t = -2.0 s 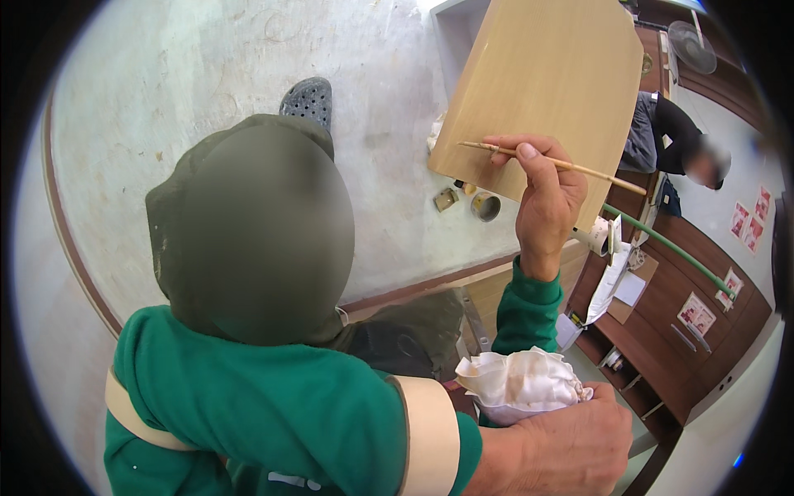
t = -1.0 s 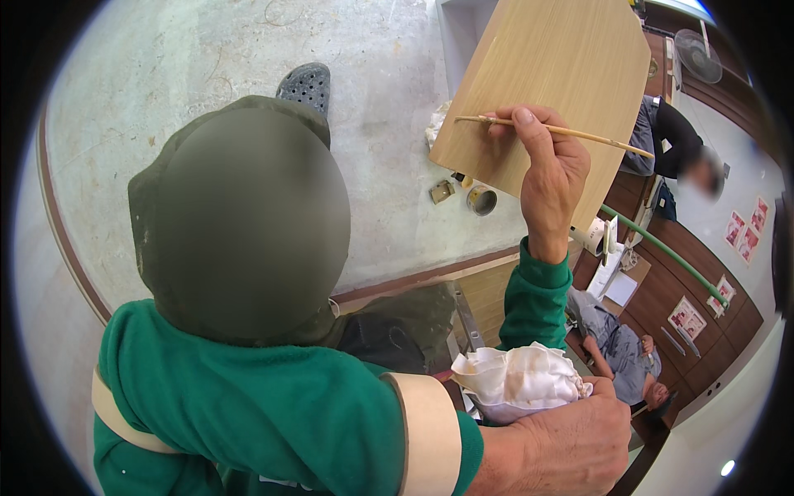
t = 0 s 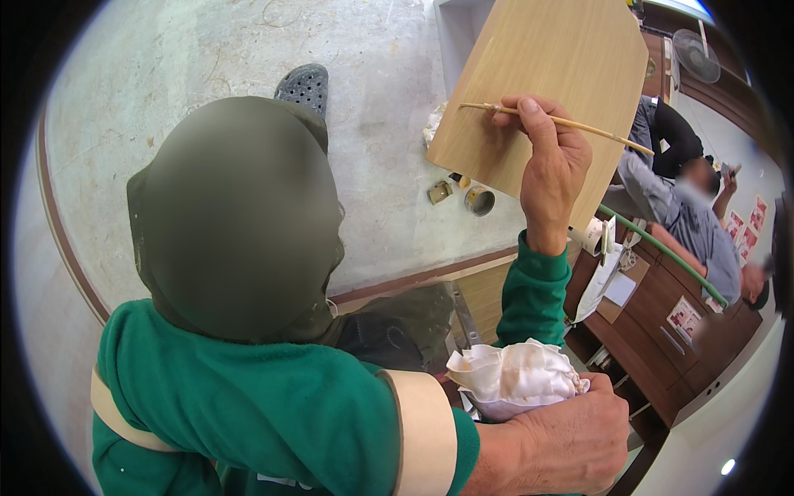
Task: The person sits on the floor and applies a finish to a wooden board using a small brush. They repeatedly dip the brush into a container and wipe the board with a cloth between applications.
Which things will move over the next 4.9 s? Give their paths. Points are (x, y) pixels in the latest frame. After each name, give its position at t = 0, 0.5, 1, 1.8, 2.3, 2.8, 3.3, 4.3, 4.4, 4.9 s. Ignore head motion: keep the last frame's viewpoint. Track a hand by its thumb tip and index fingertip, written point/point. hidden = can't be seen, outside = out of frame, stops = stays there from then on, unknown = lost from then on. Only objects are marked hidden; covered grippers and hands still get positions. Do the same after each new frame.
thin wooden paintbrush: (558, 120) (573, 112) (546, 143) (546, 144) (596, 238) (533, 322) (509, 341) (497, 328) (499, 326) (498, 339)
stained white cloth: (516, 377) (518, 378) (517, 378) (516, 379) (596, 312) (348, 100) (401, 65) (356, 147) (346, 187) (416, 270)
left hand: (561, 463)/(556, 447) (569, 460)/(566, 447) (563, 469)/(559, 453) (565, 468)/(562, 452) (594, 334)/(596, 303) (387, 60)/(385, 50) (436, 29)/(442, 19) (386, 113)/(392, 100) (373, 161)/(381, 148) (499, 228)/(494, 190)
right hand: (529, 99)/(507, 99) (548, 90)/(524, 86) (514, 125)/(492, 127) (511, 126)/(489, 129) (597, 222)/(584, 202) (535, 310)/(528, 293) (512, 329)/(506, 317) (498, 316)/(491, 304) (502, 314)/(494, 302) (500, 327)/(495, 312)

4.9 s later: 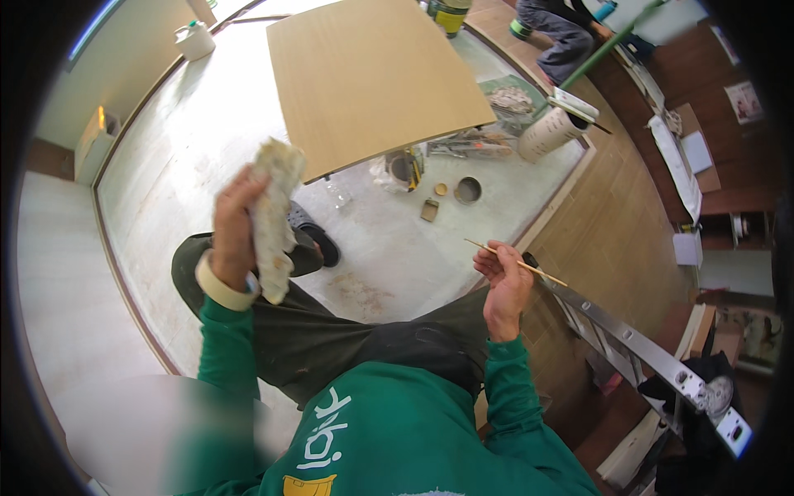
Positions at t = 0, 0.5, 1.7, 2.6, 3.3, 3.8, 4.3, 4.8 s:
thin wooden paintbrush: (517, 262) (518, 237) hidden (473, 219) (484, 190) (408, 175) (378, 180) (372, 185)
stained white cloth: (274, 217) (436, 234) (438, 268) (429, 256) (406, 301) (484, 279) (389, 279) (403, 278)
left hand: (263, 174)/(279, 166) (424, 241)/(417, 232) (414, 285)/(413, 270) (433, 261)/(426, 250) (441, 307)/(451, 295) (425, 314)/(438, 297) (447, 283)/(461, 256) (451, 286)/(464, 259)
right hand: (504, 249)/(491, 242) (504, 225)/(495, 221) (439, 224)/(435, 222) (468, 210)/(461, 209) (475, 187)/(461, 176) (385, 177)/(374, 171) (353, 182)/(344, 176) (347, 183)/(338, 178)

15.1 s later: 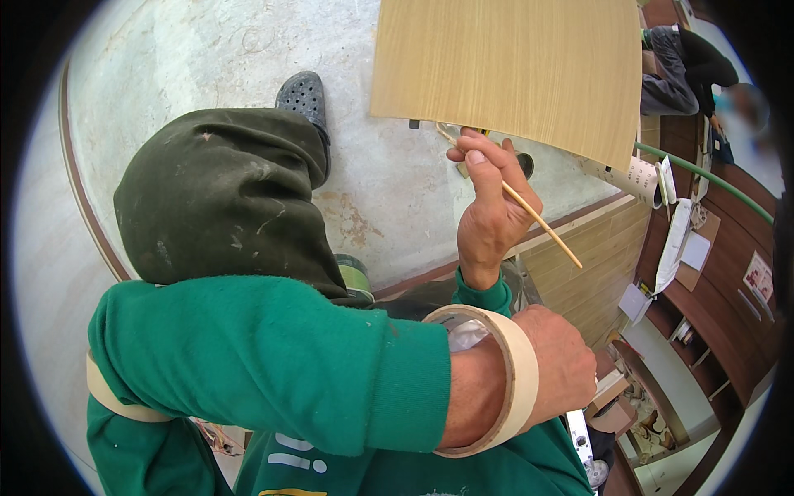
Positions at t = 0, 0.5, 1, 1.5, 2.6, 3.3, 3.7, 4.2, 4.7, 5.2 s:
thin wooden paintbrush: (512, 191) (515, 192) (515, 191) (540, 270) (455, 294) (383, 283) outside outside outside outside
stained white cloth: (466, 335) (466, 334) (464, 333) (428, 331) (435, 269) (457, 278) (400, 204) (374, 171) (365, 166) (381, 164)
left hand: (518, 388)/(535, 367) (518, 387)/(535, 366) (514, 392)/(541, 362) (489, 320)/(465, 297) (391, 275)/(395, 251) (407, 275)/(399, 263) unknown
right hand: (476, 152)/(461, 142) (481, 151)/(466, 141) (477, 150)/(463, 140) (536, 237)/(525, 216) (432, 271)/(457, 253) (455, 276)/(481, 252) (442, 157)/(415, 152) (407, 124)/(386, 123) (394, 124)/(388, 119) (415, 125)/(413, 124)

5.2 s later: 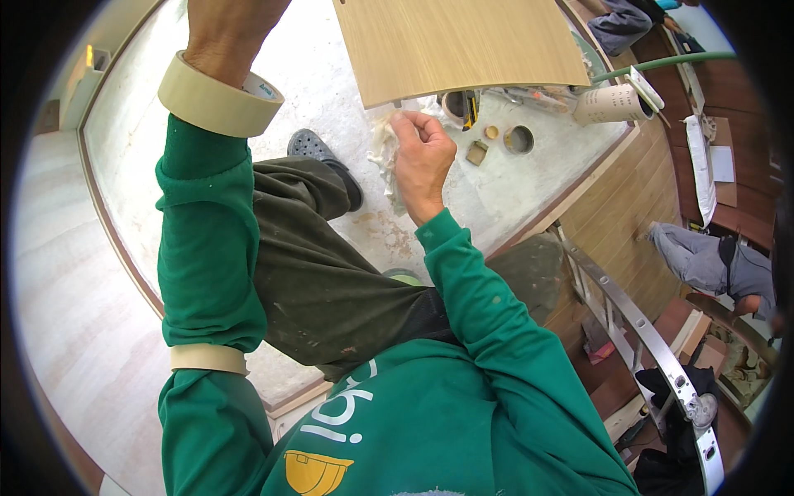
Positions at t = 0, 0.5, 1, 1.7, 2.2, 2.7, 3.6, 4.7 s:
thin wooden paintbrush: (341, 1) (336, 0) (335, 1) (331, 5) (324, 4) (322, 6) (322, 6) (445, 28)
stained white cloth: (386, 155) (386, 147) (388, 148) (396, 166) (385, 149) (378, 148) (372, 147) (435, 208)
left hand: outside outside outside outside outside outside outside (437, 31)/(445, 45)
right hand: (398, 115)/(399, 117) (400, 103)/(402, 107) (409, 100)/(408, 107) (419, 125)/(415, 123) (406, 108)/(410, 110) (395, 101)/(401, 107) (389, 105)/(393, 110) (444, 171)/(452, 139)

